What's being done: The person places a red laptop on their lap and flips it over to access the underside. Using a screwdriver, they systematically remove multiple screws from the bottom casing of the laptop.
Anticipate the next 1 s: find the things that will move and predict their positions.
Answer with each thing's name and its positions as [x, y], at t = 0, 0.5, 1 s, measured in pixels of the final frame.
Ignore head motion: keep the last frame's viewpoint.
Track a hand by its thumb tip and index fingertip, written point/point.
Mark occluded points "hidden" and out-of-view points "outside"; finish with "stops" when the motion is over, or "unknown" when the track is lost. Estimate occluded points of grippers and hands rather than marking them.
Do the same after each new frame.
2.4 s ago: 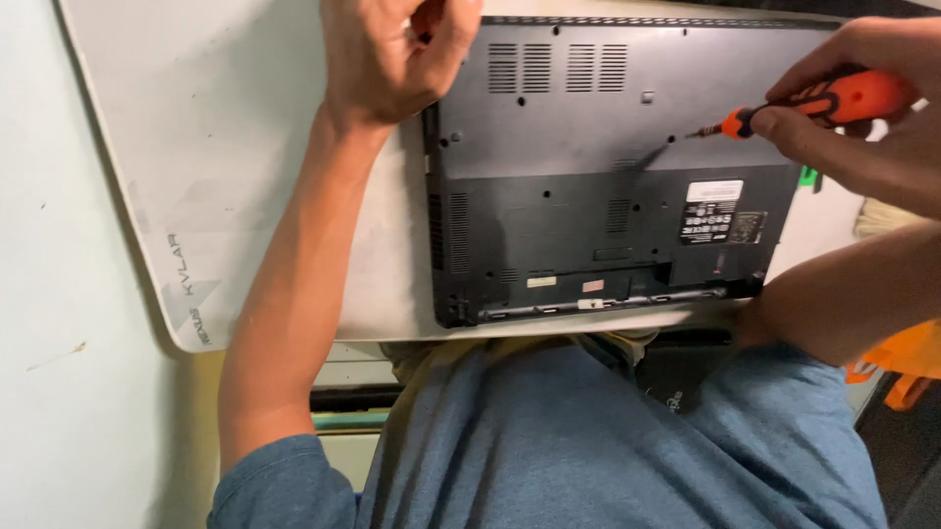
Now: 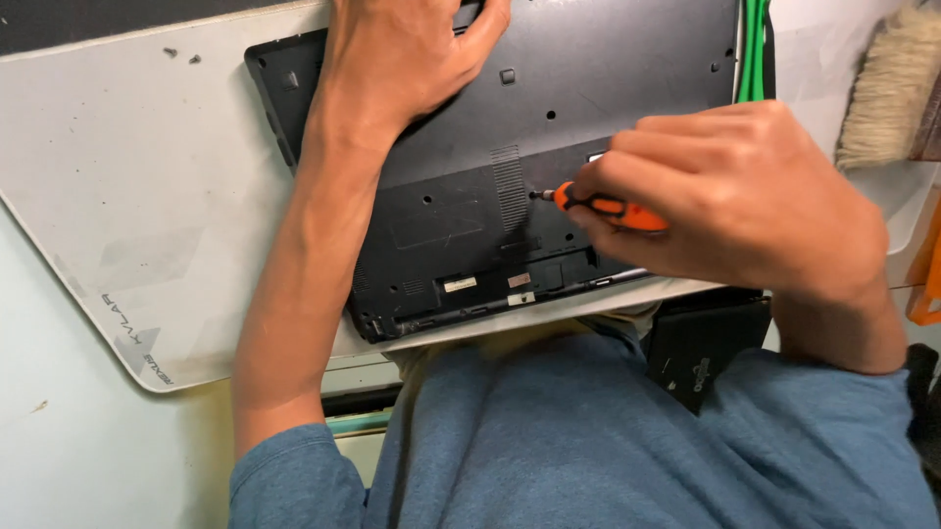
orange and black screwdriver: [603, 207] [603, 178] [602, 149]
right hand: [574, 196]/[616, 192] [550, 177]/[595, 186] [586, 143]/[641, 140]

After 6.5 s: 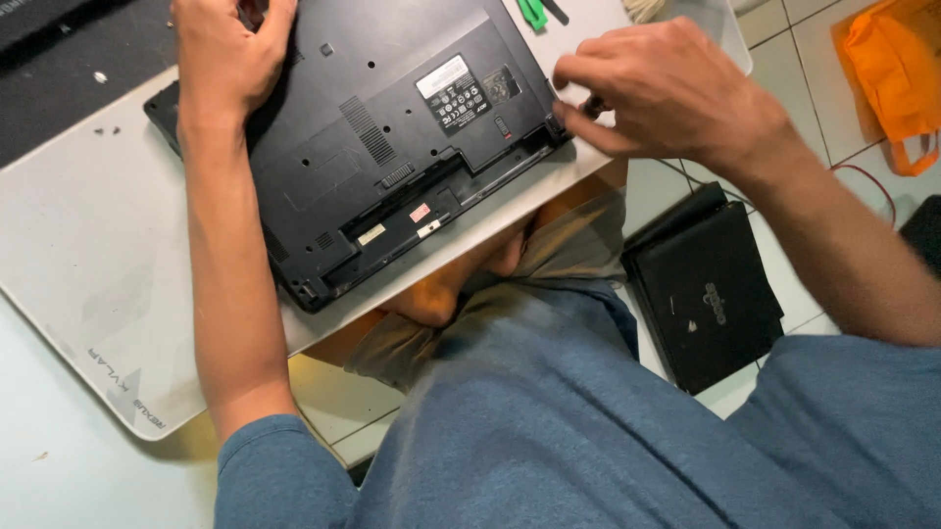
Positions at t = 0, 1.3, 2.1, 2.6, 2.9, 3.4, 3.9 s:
orange and black screwdriver: [591, 107] [605, 61] [607, 70] [615, 65] [610, 60] [619, 40] [614, 72]
left hand: outside/[264, 7] [566, 138]/[562, 86] [565, 139]/[562, 89] [563, 137]/[567, 87] [563, 138]/[560, 85] [546, 78]/[533, 76] [107, 137]/[103, 138]
right hand: [569, 103]/[575, 86] [568, 82]/[607, 42] [566, 92]/[613, 66] [574, 79]/[616, 58] [574, 81]/[608, 51] [596, 42]/[616, 23] [625, 57]/[631, 45]

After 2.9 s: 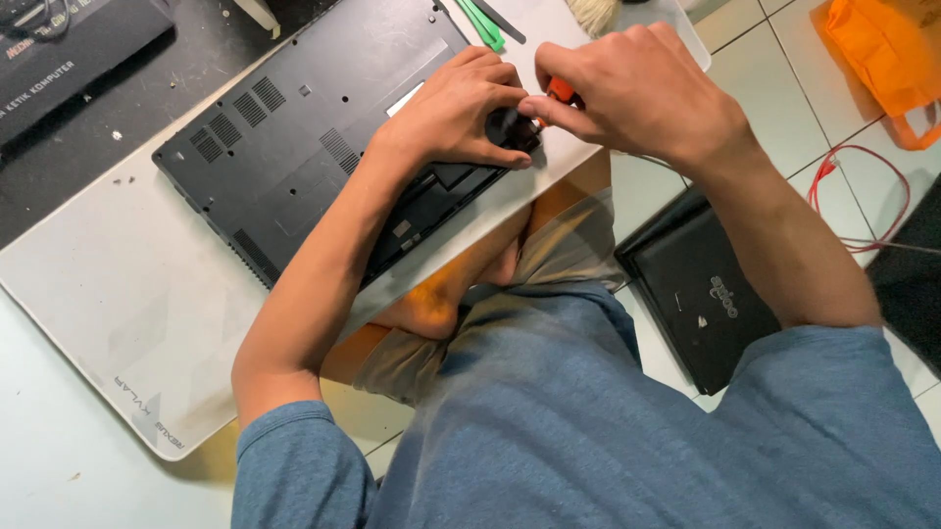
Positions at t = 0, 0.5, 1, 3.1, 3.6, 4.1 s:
left hand: [532, 165]/[524, 116] [501, 115]/[491, 113] [119, 206]/[116, 207] [78, 256]/[81, 248] [102, 244]/[106, 238] [267, 120]/[234, 129]
right hand: [528, 115]/[557, 84] [539, 79]/[555, 61] [581, 85]/[585, 73] unknown

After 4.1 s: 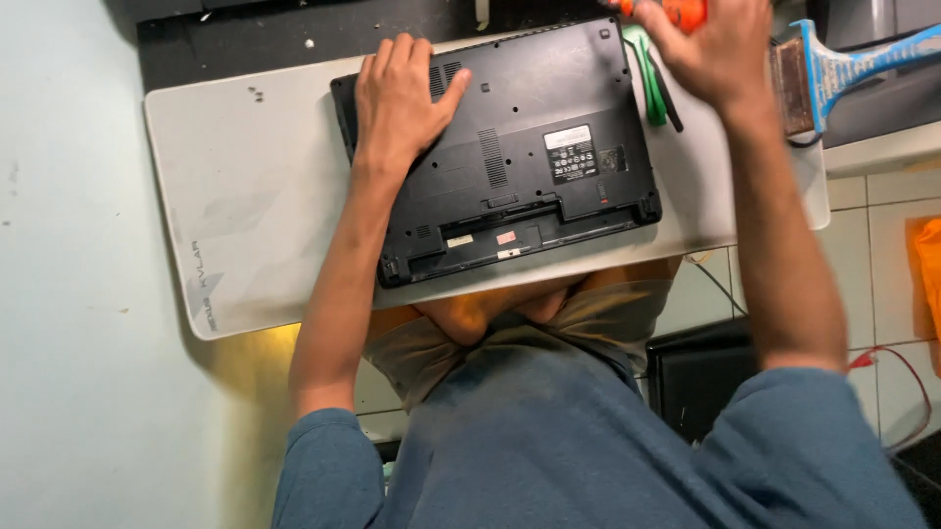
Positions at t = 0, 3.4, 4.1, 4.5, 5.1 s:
orange and black screwdriver: hidden [523, 176] [460, 192] [441, 209] hidden

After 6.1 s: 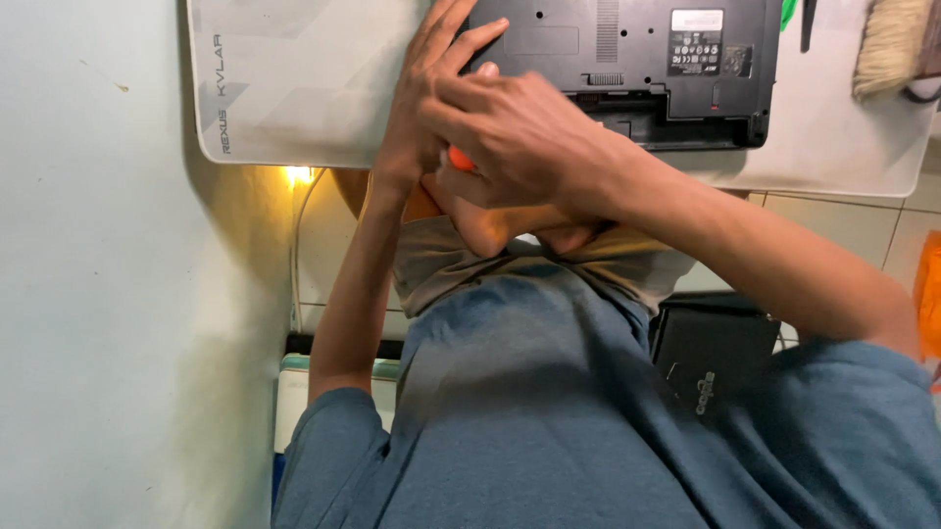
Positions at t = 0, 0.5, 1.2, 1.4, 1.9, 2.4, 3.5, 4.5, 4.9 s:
orange and black screwdriver: [460, 157] hidden hidden hidden [479, 119] [485, 122] [509, 99] [493, 122] [472, 120]
left hand: [488, 69]/[505, 26] [478, 73]/[500, 23] [475, 57]/[496, 10] [470, 58]/[496, 14] [468, 65]/[491, 18] [467, 82]/[494, 27] [471, 67]/[489, 37] [473, 66]/[491, 36] [473, 85]/[493, 34]
right hand: [441, 157]/[456, 132] [471, 100]/[507, 117] [472, 87]/[475, 79] [448, 105]/[486, 75] [464, 128]/[465, 105] [478, 114]/[484, 100] [517, 110]/[491, 73] [471, 133]/[501, 107] [454, 116]/[491, 115]

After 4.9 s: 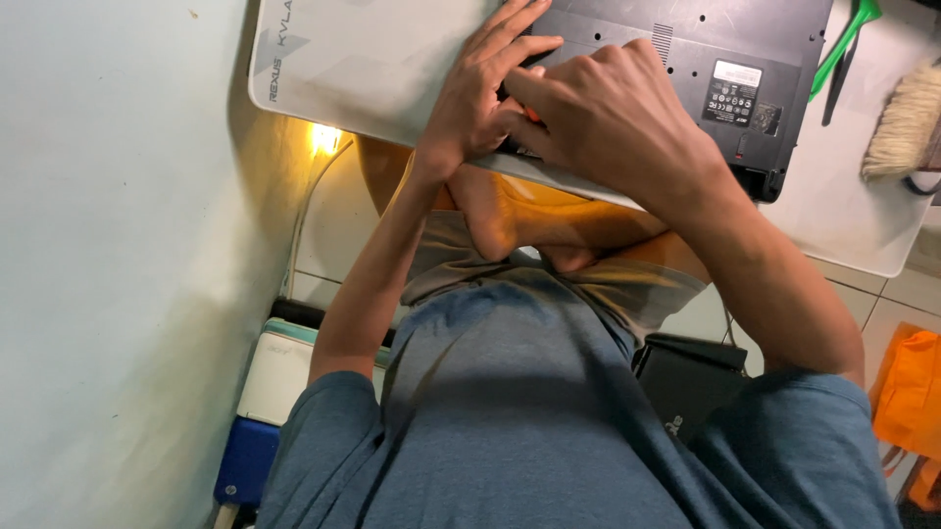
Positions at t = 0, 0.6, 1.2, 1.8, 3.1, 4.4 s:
black laptop: [670, 44] [670, 44] [670, 44] [670, 44] [670, 44] [684, 78]
orange and black screwdriver: [531, 116] [539, 134] [541, 123] [645, 52] [862, 171] [803, 151]
left hand: [530, 87]/[561, 43] [536, 76]/[564, 44] [531, 81]/[560, 46] [545, 90]/[552, 89] unknown
right hand: [514, 109]/[549, 115] [538, 118]/[544, 105] [533, 129]/[540, 100] [626, 54]/[655, 39] [884, 167]/[878, 178] [787, 157]/[784, 149]

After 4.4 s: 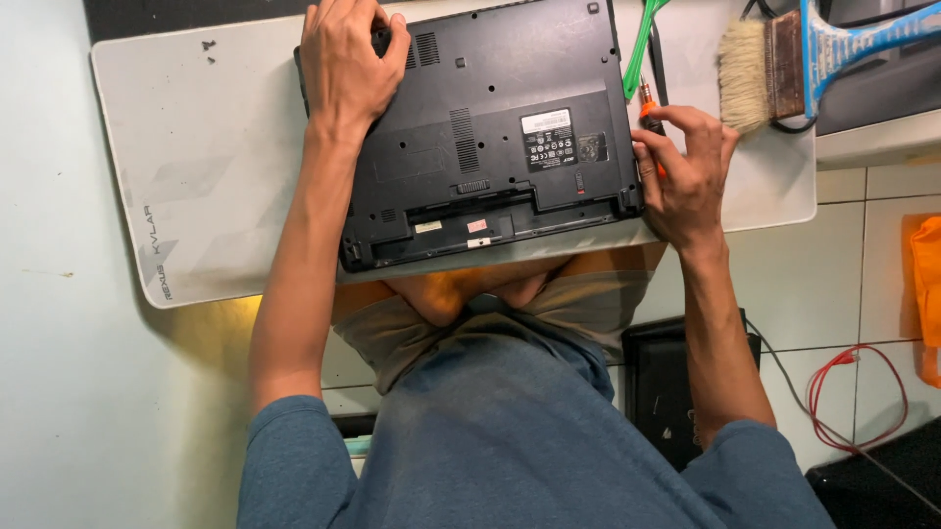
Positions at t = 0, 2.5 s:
black laptop: [470, 135] [515, 134]
right hand: [639, 142]/[636, 132] [715, 83]/[720, 122]

